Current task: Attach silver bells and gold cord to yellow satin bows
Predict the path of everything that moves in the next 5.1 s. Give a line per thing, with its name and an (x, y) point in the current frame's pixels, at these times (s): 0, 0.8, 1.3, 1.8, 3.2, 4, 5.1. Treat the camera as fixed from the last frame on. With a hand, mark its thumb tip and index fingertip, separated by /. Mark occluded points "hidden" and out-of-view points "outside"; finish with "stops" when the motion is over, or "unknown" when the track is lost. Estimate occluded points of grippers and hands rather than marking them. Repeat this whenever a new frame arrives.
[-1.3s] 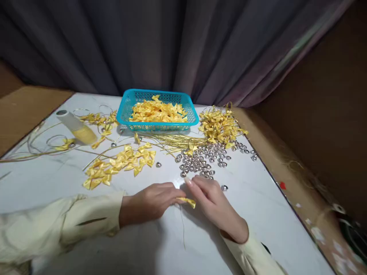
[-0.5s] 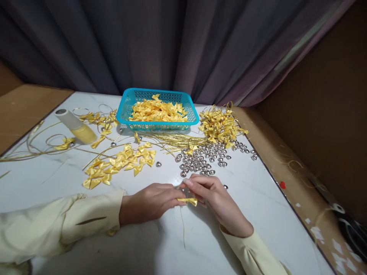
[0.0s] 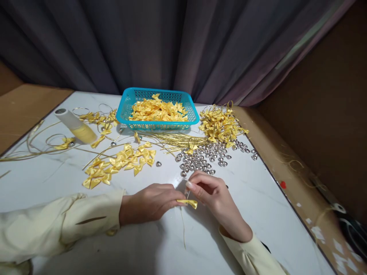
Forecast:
yellow satin bow: (188, 202) (183, 210) (183, 204) (184, 199) (187, 196) (181, 192) (207, 195)
thin gold cord: (183, 224) (184, 231) (184, 230) (184, 229) (183, 227) (183, 229) (194, 246)
black thread snips: (265, 247) (265, 247) (265, 247) (265, 247) (265, 247) (265, 247) outside
left hand: (183, 203)/(186, 203) (179, 202)/(181, 207) (179, 190)/(183, 198) (181, 188)/(181, 191) (186, 191)/(181, 204) (189, 190)/(179, 202) (217, 194)/(205, 209)
right hand: (187, 182)/(188, 196) (186, 190)/(187, 206) (187, 184)/(190, 201) (189, 180)/(190, 197) (191, 185)/(194, 196) (203, 175)/(210, 193) outside

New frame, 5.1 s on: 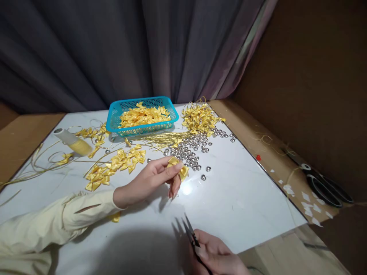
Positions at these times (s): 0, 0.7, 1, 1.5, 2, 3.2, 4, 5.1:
yellow satin bow: (178, 167) (185, 159) (181, 161) (172, 158) (167, 156) (163, 157) (170, 157) (165, 156)
thin gold cord: (170, 201) (191, 189) (186, 190) (173, 186) (176, 188) (170, 188) (174, 188) (170, 189)
black thread snips: (193, 238) (188, 213) (190, 208) (196, 206) (199, 206) (196, 205) (188, 209) (188, 207)
left hand: (183, 165)/(179, 178) (189, 154)/(189, 168) (184, 156)/(185, 169) (176, 155)/(175, 167) (172, 153)/(161, 171) (166, 153)/(157, 170) (176, 153)/(166, 169) (168, 154)/(160, 171)
right hand: (200, 253)/(196, 256) (181, 229)/(185, 234) (181, 216)/(186, 227) (182, 218)/(189, 226) (179, 205)/(190, 233) (179, 203)/(191, 234) (177, 214)/(189, 239) (175, 210)/(188, 240)

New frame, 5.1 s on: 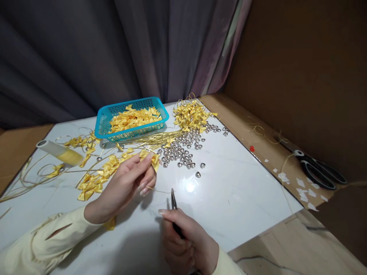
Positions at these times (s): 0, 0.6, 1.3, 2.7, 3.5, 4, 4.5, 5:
yellow satin bow: (150, 158) (149, 158) (155, 164) (166, 161) (165, 159) (151, 138) (146, 136) (145, 137)
thin gold cord: (158, 191) (155, 190) (151, 198) (156, 203) (149, 208) (146, 200) (144, 193) (142, 187)
black thread snips: (175, 208) (175, 209) (174, 211) (172, 213) (166, 221) (144, 242) (154, 225) (151, 221)
left hand: (154, 155)/(147, 174) (153, 154)/(146, 173) (158, 161)/(147, 179) (169, 161)/(156, 172) (166, 160)/(152, 171) (152, 139)/(139, 153) (145, 137)/(135, 150) (145, 138)/(133, 152)
right hand: (166, 211)/(182, 240) (166, 215)/(185, 242) (164, 219)/(184, 245) (160, 219)/(180, 246) (153, 237)/(186, 250) (141, 249)/(148, 252) (158, 198)/(144, 239) (157, 196)/(149, 236)

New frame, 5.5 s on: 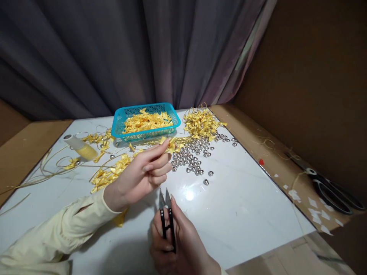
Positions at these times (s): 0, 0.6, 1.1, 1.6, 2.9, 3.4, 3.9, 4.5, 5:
yellow satin bow: (169, 144) (170, 145) (169, 144) (168, 145) (173, 177) (175, 183) (175, 180) (175, 178) (173, 175)
black thread snips: (167, 217) (169, 207) (170, 204) (168, 205) hidden (208, 171) stops
left hand: (167, 144)/(160, 157) (170, 146)/(159, 157) (168, 147)/(159, 160) (167, 146)/(158, 158) (178, 173)/(174, 186) (176, 175)/(175, 186) (177, 172)/(177, 185) (176, 171)/(177, 184) (173, 168)/(179, 177)
right hand: (169, 195)/(164, 233) (173, 189)/(165, 217) (175, 189)/(166, 216) (171, 189)/(165, 218) (197, 160)/(211, 176) (168, 167)/(177, 177) (172, 164)/(180, 175) (169, 163)/(176, 182) (172, 157)/(180, 182)

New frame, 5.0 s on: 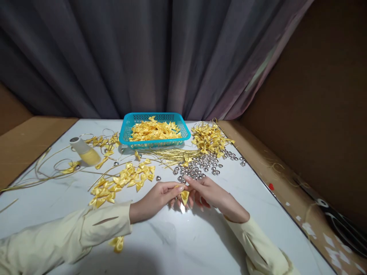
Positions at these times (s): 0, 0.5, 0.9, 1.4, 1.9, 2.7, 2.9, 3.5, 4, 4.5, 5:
yellow satin bow: (183, 195) (184, 196) (184, 195) (184, 195) (184, 194) (187, 186) (187, 185) (187, 183) (182, 181) (184, 184) (185, 186)
left hand: (185, 187)/(189, 198) (185, 189)/(184, 203) (186, 189)/(185, 204) (185, 190)/(188, 199) (185, 189)/(190, 190) (185, 191)/(188, 181) (185, 191)/(187, 180) (183, 187)/(184, 193) (177, 179)/(177, 181) (184, 187)/(186, 192) (182, 185)/(183, 196)
right hand: (183, 174)/(190, 204) (180, 181)/(189, 196) (180, 181)/(185, 199) (180, 184)/(177, 192) (180, 182)/(174, 183) (183, 178)/(179, 177) (185, 176)/(180, 178) (185, 178)/(181, 174) (183, 178)/(179, 177) (184, 178)/(177, 176) (185, 178)/(181, 175)

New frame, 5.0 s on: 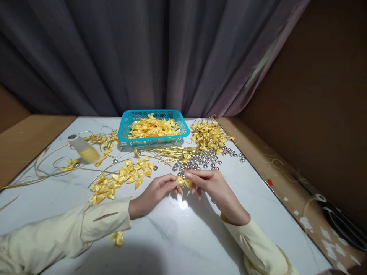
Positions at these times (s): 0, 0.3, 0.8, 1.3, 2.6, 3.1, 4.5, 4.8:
yellow satin bow: (183, 182) (181, 185) (182, 191) (180, 190) (185, 220) (183, 197) (179, 189) (180, 188)
thin gold cord: hidden hidden (198, 174) (197, 175) (198, 201) (197, 193) (187, 190) hidden
silver bell: (214, 200) (214, 200) (214, 200) (214, 200) (214, 200) (214, 200) (192, 186) (186, 185)
left hand: (181, 181)/(181, 191) (183, 182)/(183, 190) (185, 188)/(181, 198) (182, 187)/(177, 196) (187, 219)/(190, 220) (185, 197)/(187, 196) (180, 188)/(183, 188) (179, 186)/(182, 188)
right hand: (184, 174)/(180, 172) (180, 177)/(176, 179) (214, 155)/(212, 159) (215, 157)/(211, 159) (198, 177)/(196, 182) (213, 189)/(212, 194) (201, 190)/(203, 197) (190, 188)/(192, 194)

